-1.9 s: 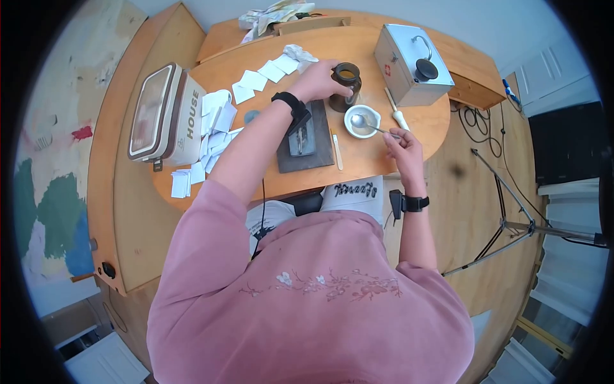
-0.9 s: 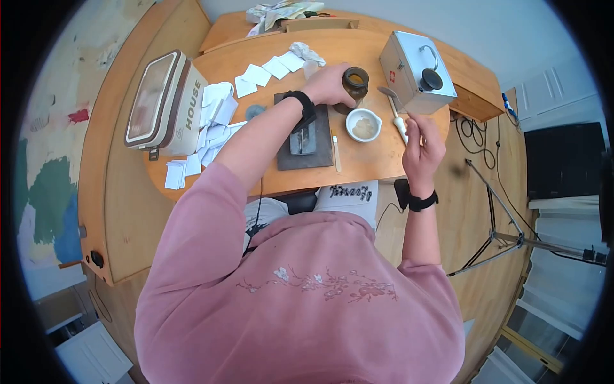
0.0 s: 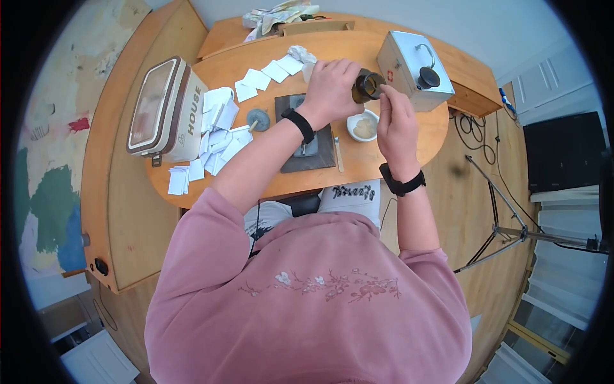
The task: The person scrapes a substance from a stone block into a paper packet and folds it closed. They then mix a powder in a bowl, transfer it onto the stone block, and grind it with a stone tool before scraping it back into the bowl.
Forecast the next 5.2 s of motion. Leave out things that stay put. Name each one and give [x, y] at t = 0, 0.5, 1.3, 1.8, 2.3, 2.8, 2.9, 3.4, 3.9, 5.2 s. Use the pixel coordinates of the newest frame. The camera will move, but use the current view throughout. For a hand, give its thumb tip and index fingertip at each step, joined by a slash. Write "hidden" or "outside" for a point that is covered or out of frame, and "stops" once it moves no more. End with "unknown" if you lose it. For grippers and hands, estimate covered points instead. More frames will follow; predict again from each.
metal spoon: [378, 90] [384, 94] [385, 97] [390, 109] [376, 130] [382, 130] [381, 132] [354, 150] [348, 141] [350, 145]
black bottle stopper: [429, 78] [429, 78] [429, 78] [429, 78] [429, 78] [429, 78] [429, 78] [429, 78] [429, 78] [358, 57]
left hand: [358, 100]/[358, 75] [355, 98]/[361, 74] [350, 101]/[355, 79] [351, 100]/[354, 75] [358, 93]/[344, 71] [360, 95]/[345, 76] [360, 96]/[345, 76] [277, 103]/[267, 83] [214, 183]/[207, 174] [233, 186]/[226, 174]
right hand: [379, 97]/[380, 87] [397, 93]/[387, 91] [407, 100]/[398, 97] [418, 117]/[409, 112] [386, 143]/[384, 135] [391, 147]/[390, 139] [391, 148]/[391, 140] [365, 171]/[361, 160] [362, 167]/[357, 153] [352, 65]/[371, 63]

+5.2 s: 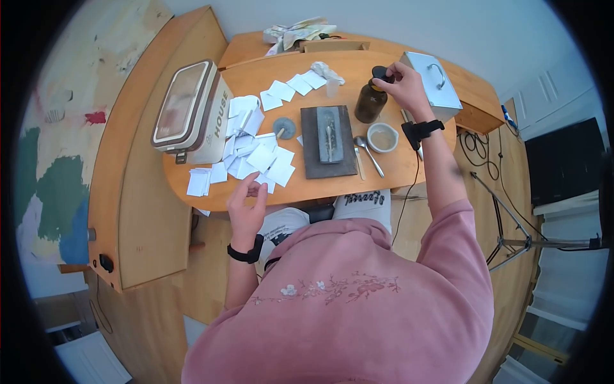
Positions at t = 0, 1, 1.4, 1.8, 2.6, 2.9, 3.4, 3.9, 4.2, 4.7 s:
metal spoon: [369, 156] [369, 156] [369, 156] [369, 156] [386, 141] [400, 140] [400, 146] [407, 149] [402, 154] [364, 145]
white ceramic mortar bowl: [382, 137] [382, 137] [382, 137] [382, 137] [382, 137] [382, 137] [385, 138] [392, 140] [390, 134] [352, 127]
thin metal spatula: [329, 143] [329, 142] [399, 135] [406, 148] stops
left hand: [263, 185]/[257, 174] [267, 191]/[262, 179] [277, 191]/[272, 180] [296, 187]/[294, 174] [309, 185]/[307, 172] [372, 162]/[370, 137] [390, 152]/[380, 117] [392, 154]/[393, 118] [391, 150]/[390, 110] [359, 144]/[353, 102]
right hand: [376, 81]/[392, 80] [332, 165]/[333, 157] [400, 151]/[403, 144] [405, 163]/[407, 156] [394, 159]/[396, 157] [406, 155]/[408, 150] [400, 156]/[403, 156] [414, 163]/[416, 161] [407, 169]/[404, 173] [374, 149]/[370, 162]

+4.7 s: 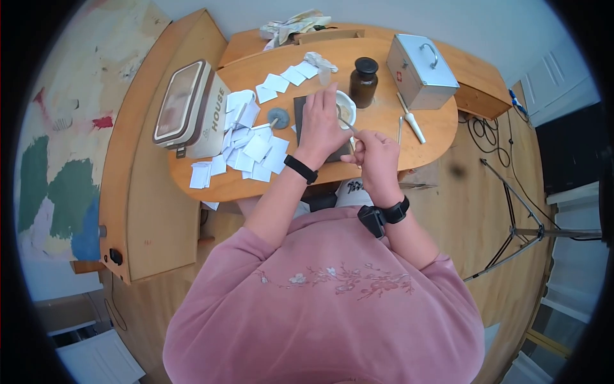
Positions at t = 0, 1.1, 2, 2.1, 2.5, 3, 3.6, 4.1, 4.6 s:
metal spoon: [349, 126] [332, 109] [331, 114] [332, 114] [339, 108] [379, 122] [420, 130] [399, 129] [395, 134]
white ceramic mortar bowl: [339, 110] [291, 121] [274, 131] [275, 131] [298, 123] [364, 119] [383, 127] stops
left hand: [348, 127]/[336, 85] [300, 136]/[278, 100] [284, 143]/[256, 111] [284, 143]/[257, 111] [303, 139]/[283, 100] [369, 135]/[356, 95] [392, 140]/[382, 107] [390, 143]/[383, 110] [290, 137]/[292, 129]
right hand: [360, 129]/[356, 142] [356, 100]/[348, 104] [339, 110]/[339, 112] [341, 110]/[341, 112] [361, 104]/[355, 107] [391, 138]/[389, 132] [423, 149]/[421, 142] [400, 150]/[401, 136] [382, 156]/[385, 150]

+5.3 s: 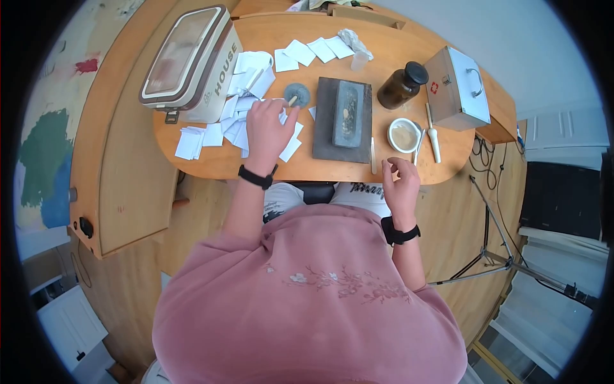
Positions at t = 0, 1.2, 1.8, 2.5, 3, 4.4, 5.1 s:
white ceramic pestle: [435, 144] [435, 142] [423, 136] [417, 130] [416, 132] [414, 134] [420, 129]
left hand: [294, 110]/[287, 107] [288, 93]/[285, 86] [415, 157]/[415, 113] [412, 151]/[406, 110] [412, 152]/[405, 111] [407, 148]/[402, 121] [406, 146]/[401, 120]
right hand: [385, 163]/[389, 163] [436, 154]/[440, 155] [418, 137]/[424, 136] [411, 134]/[414, 133] [409, 134]/[412, 134] [406, 138]/[409, 140] [411, 128]/[413, 130]

